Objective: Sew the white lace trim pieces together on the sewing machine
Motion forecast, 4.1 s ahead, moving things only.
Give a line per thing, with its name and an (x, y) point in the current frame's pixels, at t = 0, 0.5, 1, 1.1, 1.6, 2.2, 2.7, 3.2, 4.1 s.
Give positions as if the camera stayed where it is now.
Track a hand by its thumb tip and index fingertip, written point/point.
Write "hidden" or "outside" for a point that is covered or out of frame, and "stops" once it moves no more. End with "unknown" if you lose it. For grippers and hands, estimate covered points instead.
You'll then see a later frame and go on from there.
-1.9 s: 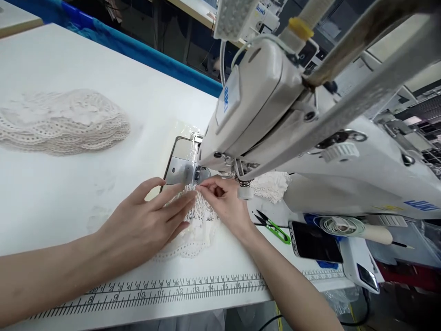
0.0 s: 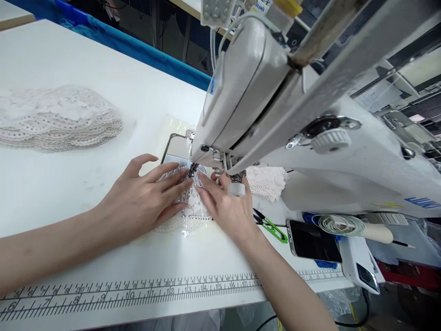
white lace trim piece: (194, 202) (190, 187) (195, 182) (195, 182) (190, 190) (191, 192) (188, 188) (189, 182) (193, 179)
left hand: (186, 195)/(192, 181) (163, 205)/(173, 213) (184, 186)/(187, 187) (184, 186)/(181, 194) (190, 201)/(184, 201) (182, 205)/(181, 207) (174, 213)/(191, 201) (180, 198)/(193, 189) (188, 177)/(187, 188)
right hand: (200, 186)/(200, 174) (203, 206)/(199, 214) (213, 185)/(204, 194) (214, 182)/(205, 195) (201, 191)/(192, 190) (197, 204)/(190, 209) (198, 209)/(189, 214) (201, 198)/(192, 200) (193, 184)/(191, 186)

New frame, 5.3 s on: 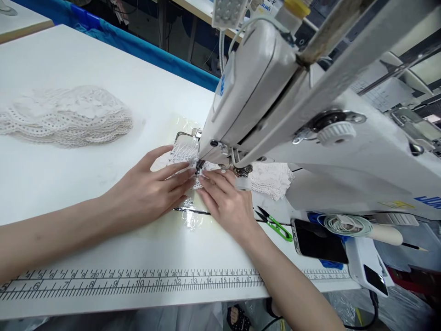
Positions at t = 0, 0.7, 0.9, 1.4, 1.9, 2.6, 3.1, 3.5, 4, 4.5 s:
white lace trim piece: (192, 162) (192, 159) (193, 158) (191, 157) (190, 158) (197, 200) (197, 197) (198, 194) (198, 181) (198, 185)
left hand: (184, 190)/(199, 185) (188, 189)/(195, 181) (189, 188)/(195, 177) (190, 185)/(195, 172) (189, 183)/(182, 171) (192, 195)/(197, 182) (192, 199)/(198, 181) (192, 197)/(200, 179) (183, 195)/(190, 194) (180, 192)/(194, 188)
right hand: (201, 188)/(197, 180) (201, 189)/(200, 180) (202, 187)/(201, 177) (201, 186)/(201, 174) (208, 184)/(204, 176) (207, 184)/(201, 178) (202, 186)/(201, 176) (202, 184)/(202, 171) (190, 211)/(195, 188) (204, 199)/(195, 198)

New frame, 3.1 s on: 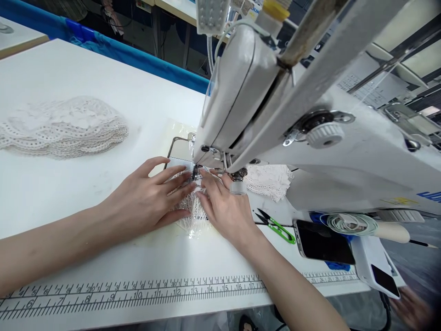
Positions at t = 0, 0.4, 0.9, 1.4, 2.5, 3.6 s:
white lace trim piece: (194, 202) (195, 199) (195, 186) (195, 191) (192, 188) (190, 170)
left hand: (189, 205)/(195, 186) (189, 203)/(197, 184) (179, 202)/(187, 200) (177, 198)/(191, 194) (177, 197)/(189, 190) (190, 196)/(190, 186)
right hand: (200, 190)/(198, 181) (199, 189)/(199, 176) (188, 217)/(192, 193) (202, 205)/(192, 203) (200, 199)/(193, 196) (202, 192)/(196, 186)

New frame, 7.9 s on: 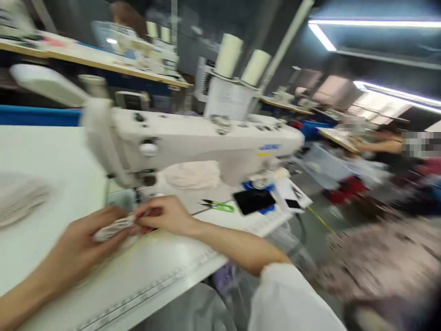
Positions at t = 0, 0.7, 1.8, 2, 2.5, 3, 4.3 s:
white lace trim piece: (116, 229) (122, 233) (116, 240) (118, 241) (119, 247) (114, 249) (121, 231)
left hand: (141, 223)/(144, 223) (130, 226)/(108, 247) (126, 227)/(127, 225) (123, 229)/(127, 226) (115, 234)/(135, 223) (104, 232)/(128, 228) (126, 218)/(125, 201)
right hand: (117, 220)/(130, 223) (140, 218)/(140, 220) (135, 224)/(135, 224) (138, 220)/(135, 225) (142, 228)/(152, 242) (138, 227)/(139, 237) (139, 213)/(142, 218)

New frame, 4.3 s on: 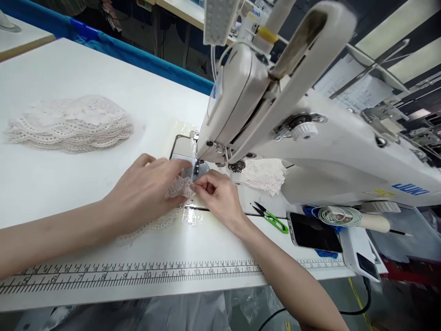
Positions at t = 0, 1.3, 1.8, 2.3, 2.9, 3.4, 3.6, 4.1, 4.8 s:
white lace trim piece: (176, 195) (185, 180) (188, 179) (186, 180) (188, 173) (195, 174) (192, 181) (185, 171) (182, 164)
left hand: (185, 185)/(189, 168) (195, 193)/(199, 179) (195, 194)/(200, 179) (190, 194)/(193, 183) (173, 166)/(188, 172) (192, 171)/(183, 184) (190, 186)/(185, 190) (184, 189)/(194, 188) (185, 189)/(195, 185)
right hand: (193, 184)/(196, 191) (208, 188)/(199, 179) (208, 187)/(199, 178) (211, 185)/(201, 176) (206, 175)/(200, 176) (203, 177)/(198, 178) (201, 185)/(196, 188) (205, 187)/(198, 194) (199, 188)/(196, 184)

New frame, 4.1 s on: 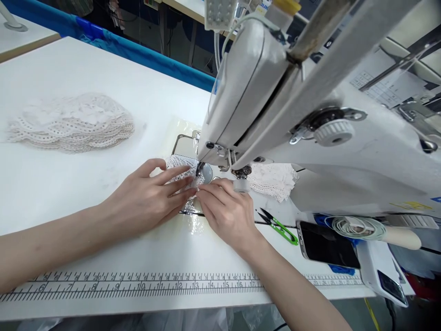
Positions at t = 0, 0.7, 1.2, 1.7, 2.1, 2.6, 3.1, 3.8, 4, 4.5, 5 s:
white lace trim piece: (185, 174) (182, 166) (182, 163) (179, 160) (179, 158) (181, 157) (182, 156) (195, 184) (196, 188) (197, 192) (198, 191)
left hand: (184, 193)/(194, 192) (184, 193)/(196, 189) (186, 192)/(196, 187) (187, 190)/(195, 180) (187, 191)/(194, 179) (189, 191)/(195, 178) (186, 183)/(192, 172) (171, 180)/(195, 178) (173, 183)/(193, 186) (171, 187)/(197, 189) (176, 188)/(195, 190)
right hand: (206, 191)/(199, 198) (199, 192)/(197, 187) (198, 193)/(197, 187) (200, 189)/(199, 182) (200, 188)/(199, 181) (200, 187)/(199, 179) (198, 190)/(191, 187) (194, 200)/(189, 195) (203, 191)/(201, 189) (206, 187)/(201, 179) (208, 185)/(203, 175)

